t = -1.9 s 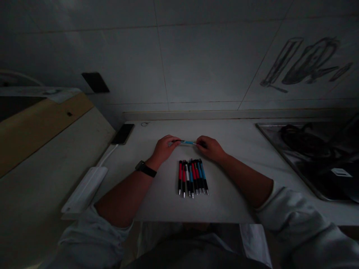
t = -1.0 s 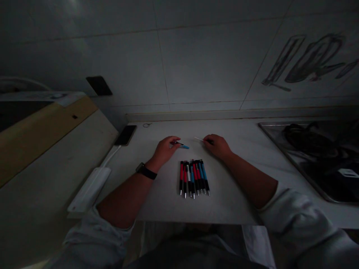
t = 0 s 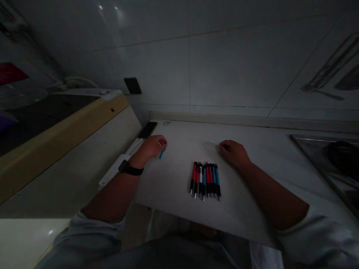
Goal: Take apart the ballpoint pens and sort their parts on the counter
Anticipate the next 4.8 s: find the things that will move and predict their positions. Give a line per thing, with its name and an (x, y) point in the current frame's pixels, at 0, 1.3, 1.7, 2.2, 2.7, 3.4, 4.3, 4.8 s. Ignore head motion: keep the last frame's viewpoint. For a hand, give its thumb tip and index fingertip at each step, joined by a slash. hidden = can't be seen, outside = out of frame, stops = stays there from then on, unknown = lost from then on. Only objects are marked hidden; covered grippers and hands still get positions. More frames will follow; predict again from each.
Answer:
blue pen barrel: (163, 152) (152, 158) stops
black pen grip section: (225, 147) (218, 144) (211, 145) (208, 144) stops
thin white ink refill: (216, 143) (226, 136) (228, 137) (224, 140) (238, 132) (232, 139) (230, 140) hidden
left hand: (167, 145)/(167, 144) (207, 147)/(204, 144) (212, 149)/(212, 145) (210, 146)/(209, 143) stops
right hand: (220, 146)/(219, 147) (222, 139)/(223, 143) (223, 139)/(224, 142) (221, 140)/(222, 142) (235, 134)/(234, 134) (234, 143)/(234, 141) stops

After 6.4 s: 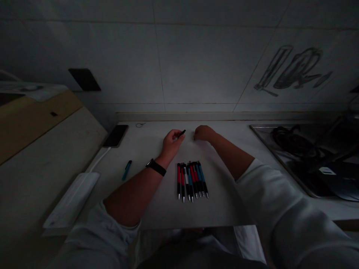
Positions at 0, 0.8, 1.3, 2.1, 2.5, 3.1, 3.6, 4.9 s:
right hand: (195, 137)/(196, 136) (188, 148)/(186, 148) (217, 128)/(215, 128) (215, 135)/(214, 133) (211, 139)/(205, 136) (206, 144)/(202, 143) (208, 143)/(203, 141) (189, 141)/(188, 139)

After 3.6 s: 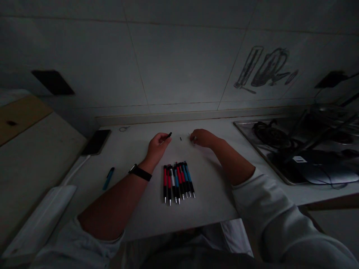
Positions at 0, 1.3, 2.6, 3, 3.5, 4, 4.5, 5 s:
black pen grip section: (168, 136) (165, 134) (173, 143) (179, 141) (176, 145) stops
left hand: (171, 139)/(169, 137) (168, 136)/(167, 134) (176, 145)/(176, 141) (170, 147)/(170, 142) (170, 148)/(171, 148) (169, 147)/(170, 150) stops
right hand: (195, 142)/(191, 141) (176, 142)/(175, 140) (179, 141)/(179, 144) (182, 140)/(182, 144) (181, 143)/(181, 148) (179, 145)/(180, 152) (178, 146)/(179, 147) (178, 146)/(178, 145)

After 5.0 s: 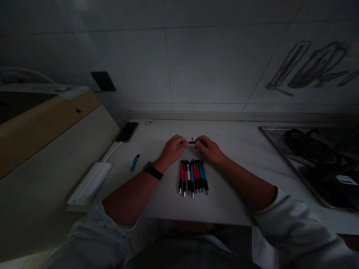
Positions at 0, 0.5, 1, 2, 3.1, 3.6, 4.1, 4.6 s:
black pen grip section: (192, 142) (195, 141) (197, 140) (194, 143) (167, 136) stops
silver pen tip cone: (187, 142) (188, 142) (168, 130) hidden hidden hidden hidden (151, 134)
left hand: (187, 142)/(187, 145) (188, 141)/(188, 145) (167, 131)/(167, 131) (150, 134)/(151, 133) (168, 142)/(168, 134) unknown
right hand: (196, 144)/(196, 143) (198, 143)/(198, 141) (200, 143)/(199, 140) (197, 145)/(195, 142) (197, 143)/(196, 136) (199, 142)/(198, 135) (201, 153)/(199, 150) (204, 162)/(201, 156)

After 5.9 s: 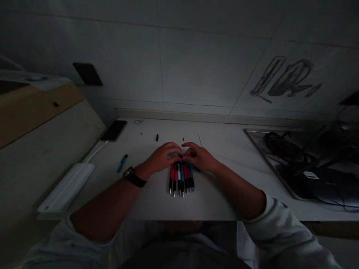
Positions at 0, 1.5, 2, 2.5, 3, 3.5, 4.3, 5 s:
blue pen barrel: (189, 161) (178, 144) (178, 144) (179, 146) (179, 147) (180, 147) (170, 145) (162, 141)
black pen grip with refill: hidden (191, 144) (190, 145) (191, 146) (190, 149) (192, 149) (202, 144) (201, 144)
left hand: (181, 158)/(183, 156) (170, 145)/(169, 144) (170, 145)/(169, 144) (171, 146)/(170, 145) (172, 146)/(171, 145) (173, 147)/(171, 146) (166, 143)/(167, 142) (161, 139)/(161, 135)
right hand: (184, 159)/(181, 148) (192, 146)/(191, 147) (191, 147)/(191, 143) (190, 147)/(189, 146) (190, 148)/(189, 151) (189, 150)/(188, 149) (197, 144)/(195, 145) (197, 145)/(195, 146)

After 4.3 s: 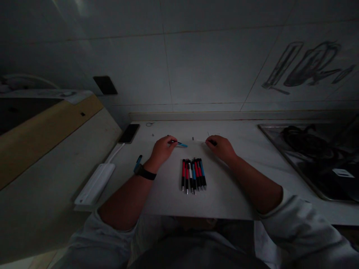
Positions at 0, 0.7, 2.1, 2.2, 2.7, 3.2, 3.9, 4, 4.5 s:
blue pen barrel: (180, 144) (173, 141) (146, 160) (144, 161) (141, 162) stops
black pen grip with refill: (213, 143) (211, 143) (211, 144) (211, 144) (212, 144) (211, 144) (204, 146) (203, 146) (194, 146)
left hand: (177, 143)/(177, 142) (172, 139)/(171, 136) (149, 154)/(149, 154) (147, 155)/(147, 154) (144, 157)/(144, 156) (143, 157)/(143, 155) (179, 148)/(179, 144) (188, 150)/(187, 144) (195, 150)/(194, 146)

